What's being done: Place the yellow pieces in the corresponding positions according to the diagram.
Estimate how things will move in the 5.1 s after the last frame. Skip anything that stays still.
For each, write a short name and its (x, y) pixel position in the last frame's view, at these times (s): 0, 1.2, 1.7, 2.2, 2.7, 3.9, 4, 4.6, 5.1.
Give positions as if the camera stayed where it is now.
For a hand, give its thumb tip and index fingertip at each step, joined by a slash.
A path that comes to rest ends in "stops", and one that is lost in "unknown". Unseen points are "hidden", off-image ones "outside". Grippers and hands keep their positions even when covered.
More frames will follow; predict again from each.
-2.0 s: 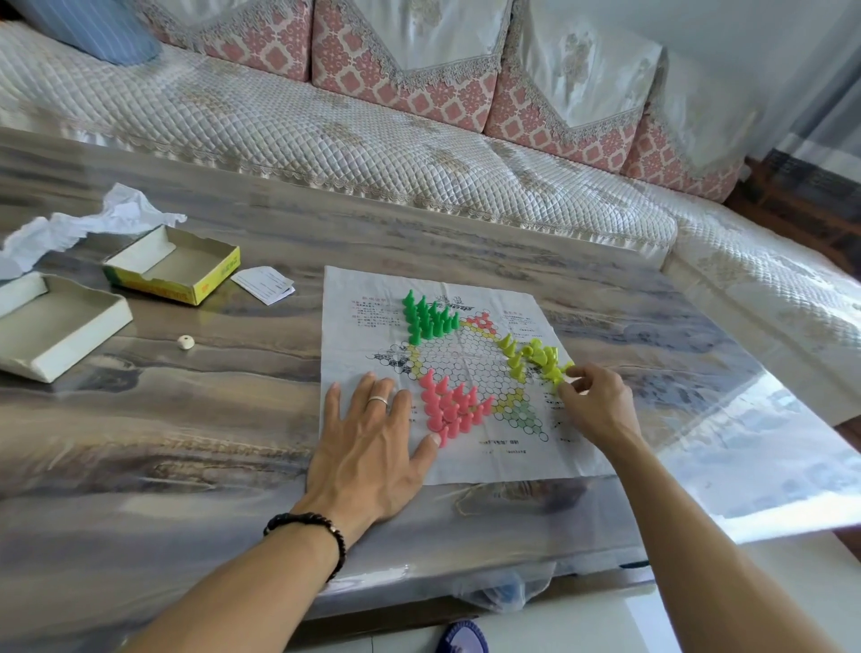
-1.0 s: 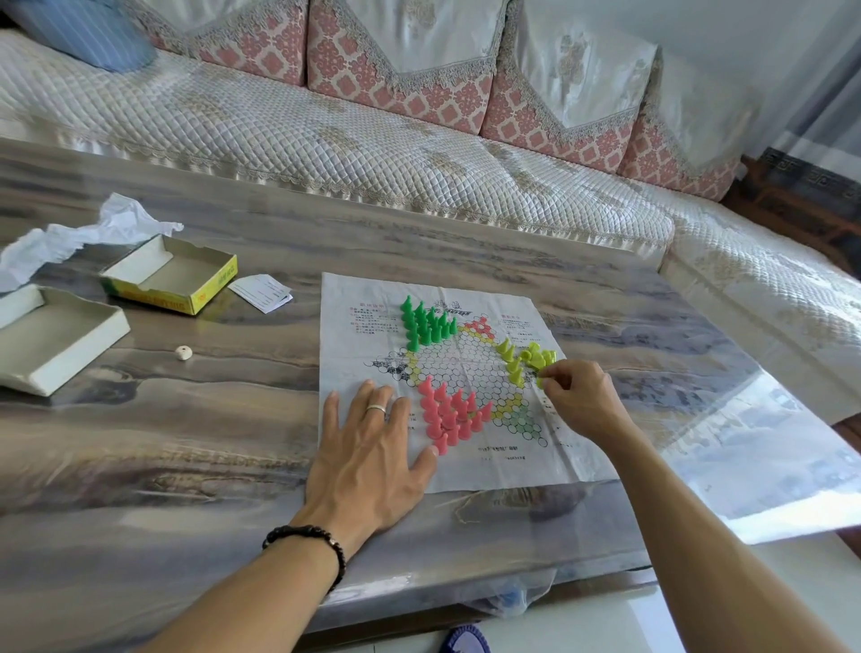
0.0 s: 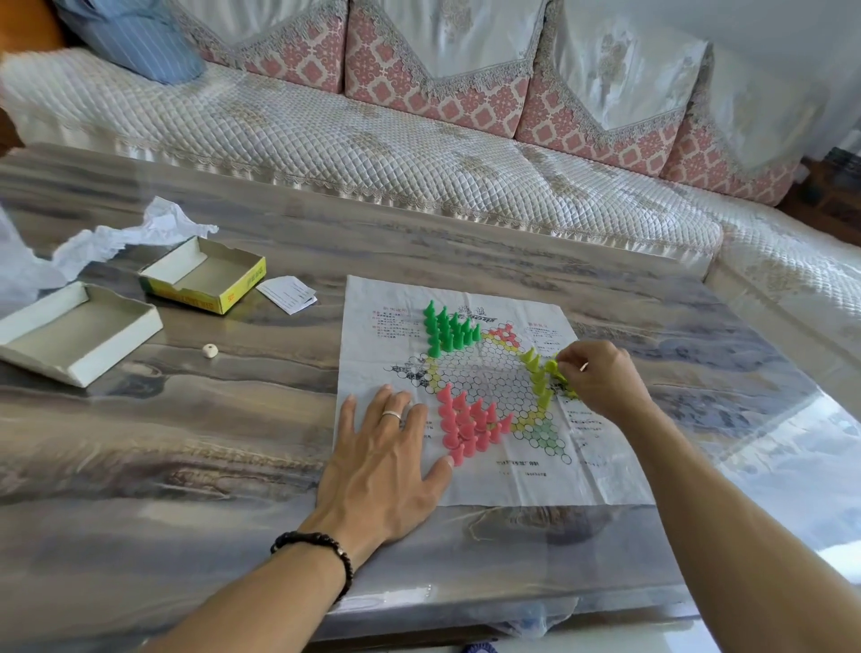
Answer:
yellow cone game piece: hidden hidden hidden hidden hidden (578, 365) (580, 364) (571, 370) (551, 384)
right hand: (567, 362)/(558, 366) (548, 360)/(546, 358) (555, 358)/(548, 349) (563, 377)/(558, 381) (562, 360)/(560, 360) (604, 366)/(581, 365) (602, 375)/(583, 371) (581, 369)/(577, 368) (554, 381)/(555, 381)

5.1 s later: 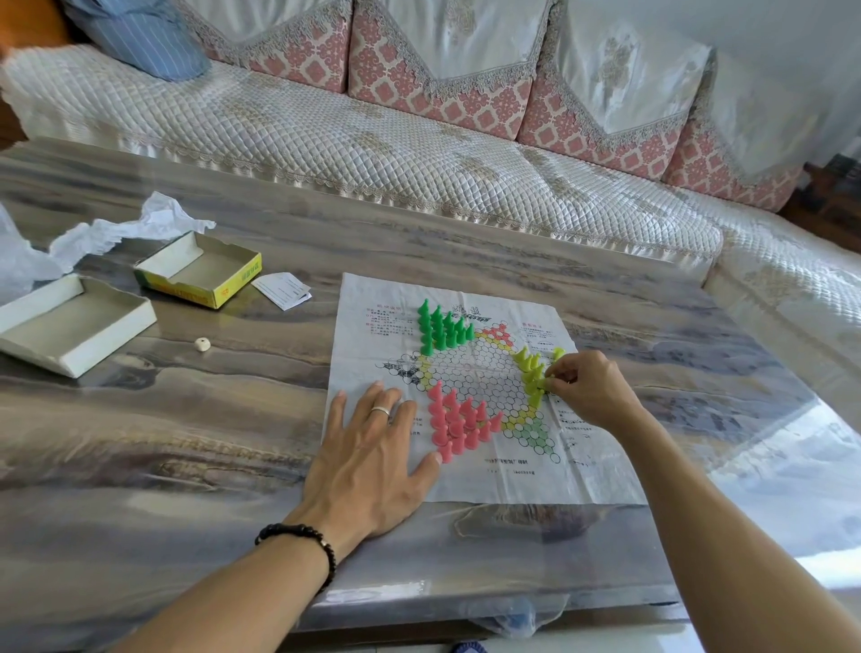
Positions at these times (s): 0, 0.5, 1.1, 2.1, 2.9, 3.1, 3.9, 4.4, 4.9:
yellow cone game piece: hidden hidden (577, 400) (547, 395) hidden hidden hidden hidden hidden
yellow cone game piece: hidden hidden hidden hidden (558, 356) (558, 356) (557, 359) (546, 374) hidden
right hand: (543, 380)/(545, 380) (553, 379)/(547, 376) (574, 401)/(577, 405) (550, 396)/(549, 390) (574, 376)/(554, 368) (573, 381)/(559, 373) (563, 365)/(559, 362) (557, 370)/(545, 367) (580, 352)/(569, 341)

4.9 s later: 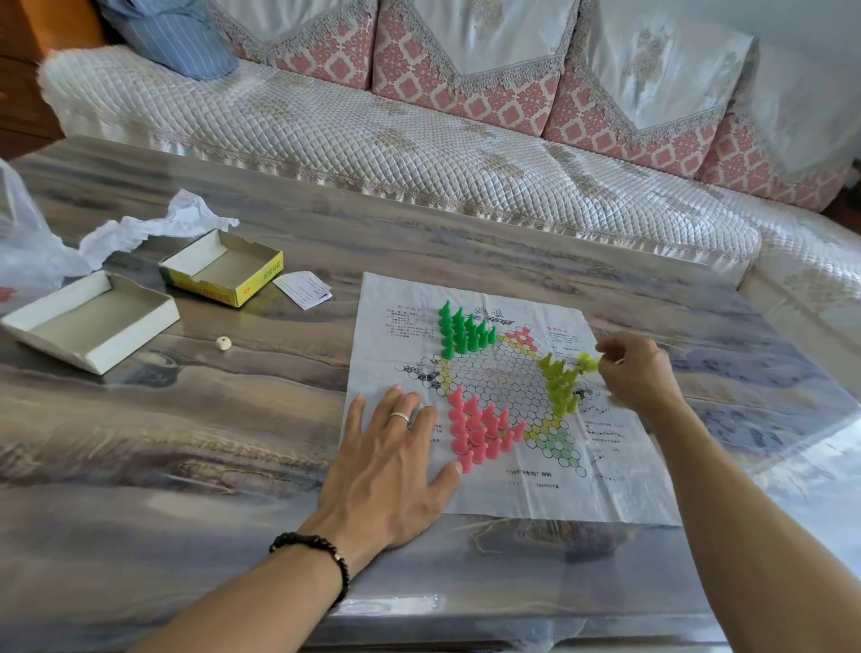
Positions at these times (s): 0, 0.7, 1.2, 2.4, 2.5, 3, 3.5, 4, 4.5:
yellow cone game piece: (588, 364) (598, 379) (591, 379) (581, 382) hidden hidden hidden hidden hidden
yellow cone game piece: hidden hidden hidden hidden hidden (607, 375) (579, 401) (580, 401) hidden
right hand: (609, 359)/(596, 348) (612, 338)/(599, 336) (603, 376)/(591, 377) (603, 376)/(590, 377) (605, 375)/(596, 376) (608, 385)/(606, 382) (585, 397)/(583, 397) (621, 364)/(614, 369) (614, 353)/(601, 355)

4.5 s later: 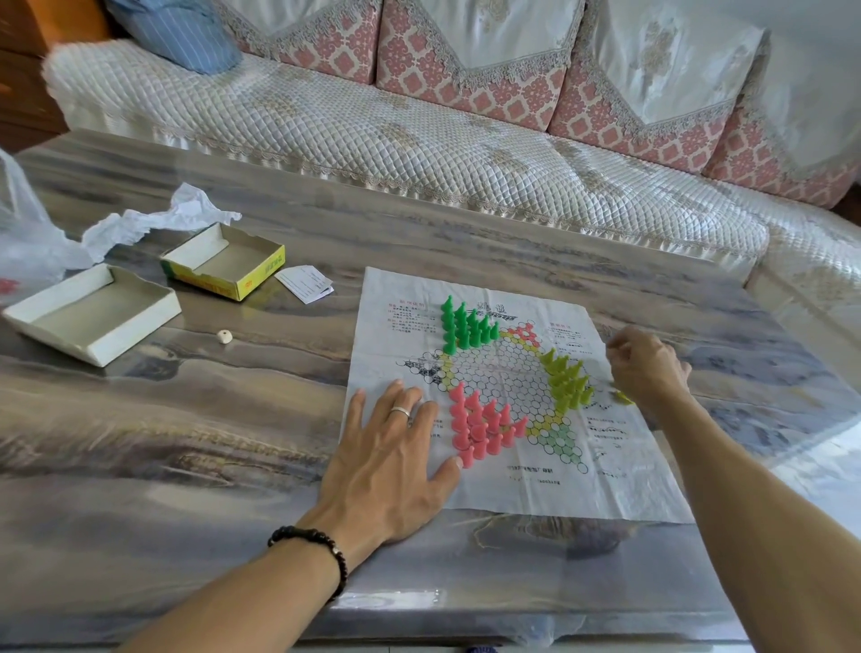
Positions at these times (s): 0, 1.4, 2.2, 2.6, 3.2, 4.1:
right hand: (618, 350)/(605, 352) (593, 373)/(589, 374) (633, 413)/(633, 416) (618, 394)/(627, 392) (623, 382)/(616, 383) (647, 375)/(628, 367)

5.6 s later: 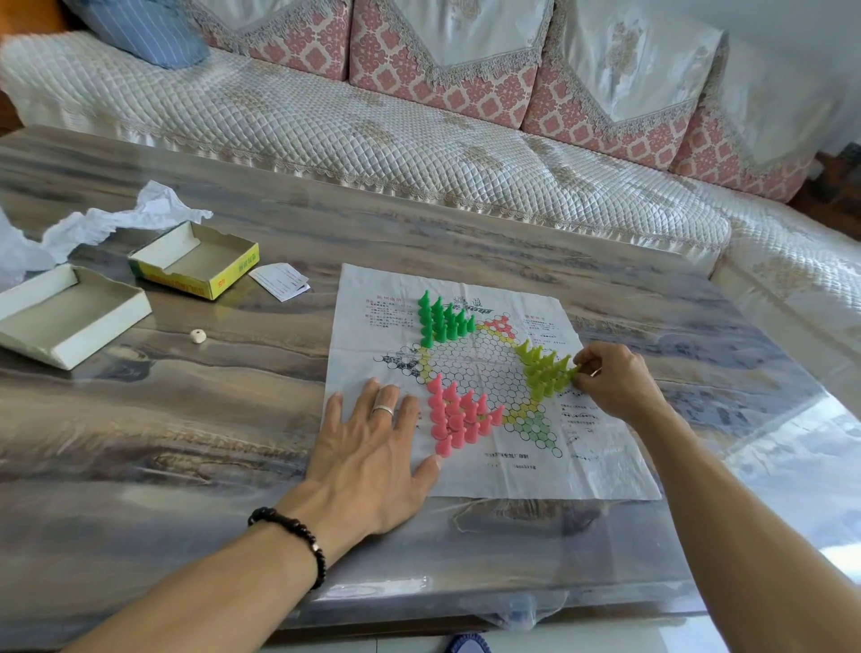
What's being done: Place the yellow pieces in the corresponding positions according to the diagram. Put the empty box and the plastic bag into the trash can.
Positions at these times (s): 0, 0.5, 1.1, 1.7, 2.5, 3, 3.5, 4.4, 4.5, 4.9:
yellow printed box lid: (195, 260) (195, 260) (195, 260) (195, 260) (195, 260) (195, 260) (190, 259) (60, 296) (66, 325) (95, 353)
white cardboard box tray: (67, 315) (67, 315) (67, 315) (67, 315) (67, 315) (67, 315) (34, 314) outside outside hidden
small white die: (198, 335) (198, 335) (198, 335) hidden hidden (50, 319) (26, 341) (26, 341) hidden hidden
small white paper slip: (280, 280) (280, 280) (280, 280) (280, 280) (268, 275) (173, 248) (47, 309) hidden hidden hidden
left hand: (438, 448)/(412, 387) (438, 454)/(413, 381) (422, 449)/(397, 398) (230, 413)/(211, 354) (193, 349)/(180, 358) (56, 318)/(68, 322) (69, 355)/(1, 278) outside outside (22, 289)/(47, 289)
right hand: (578, 378)/(574, 364) (613, 366)/(577, 363) (597, 347)/(574, 349) (349, 327)/(370, 289) (278, 281)/(304, 274) (215, 260)/(212, 279) (185, 275)/(192, 270) (47, 250)/(68, 277) (60, 284)/(81, 302) (68, 320)/(102, 346)

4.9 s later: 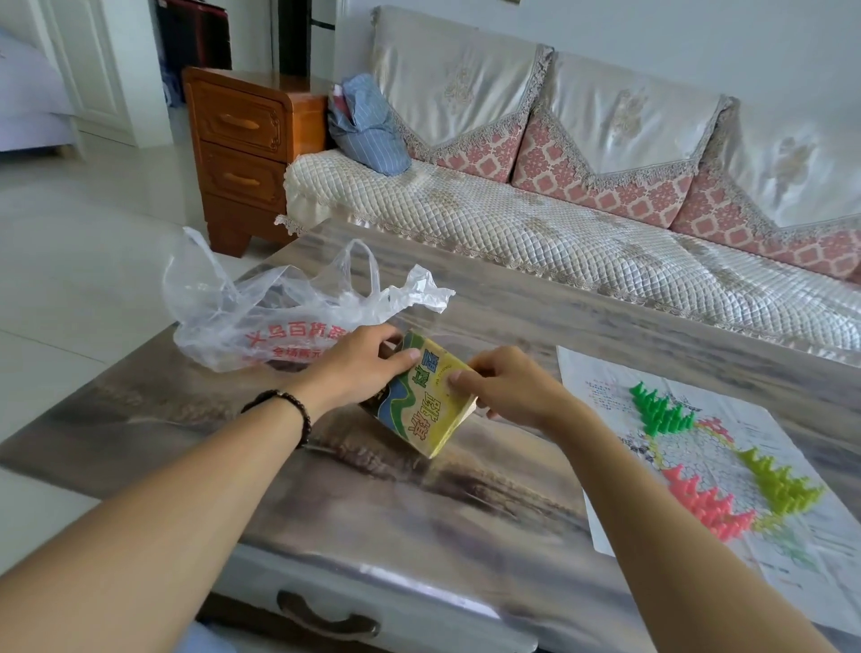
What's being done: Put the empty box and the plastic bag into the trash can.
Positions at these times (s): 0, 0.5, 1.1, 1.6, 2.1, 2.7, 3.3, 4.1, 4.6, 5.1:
yellow printed box lid: (424, 394) (435, 396) (437, 412) (364, 426) (167, 394) (181, 379) (163, 368) (163, 368) hidden hidden
clear plastic bag with red print: (269, 320) (269, 320) (269, 320) (269, 320) (269, 320) (269, 320) (293, 297) (564, 323) outside outside
crumpled white tissue: (414, 294) (414, 294) (414, 294) (414, 294) (414, 294) (414, 294) (424, 283) (684, 320) hidden outside
left hand: (418, 346)/(416, 346) (435, 348)/(436, 336) (443, 364)/(433, 341) (349, 395)/(348, 365) (148, 406)/(137, 344) (182, 334)/(177, 296) (343, 320)/(321, 314) (622, 270)/(593, 279) outside outside
right hand: (448, 372)/(456, 393) (459, 371)/(472, 396) (467, 383)/(482, 403) (378, 408)/(380, 382) (182, 365)/(193, 350) (278, 341)/(272, 352) (376, 316)/(389, 292) (733, 337)/(723, 320) unknown

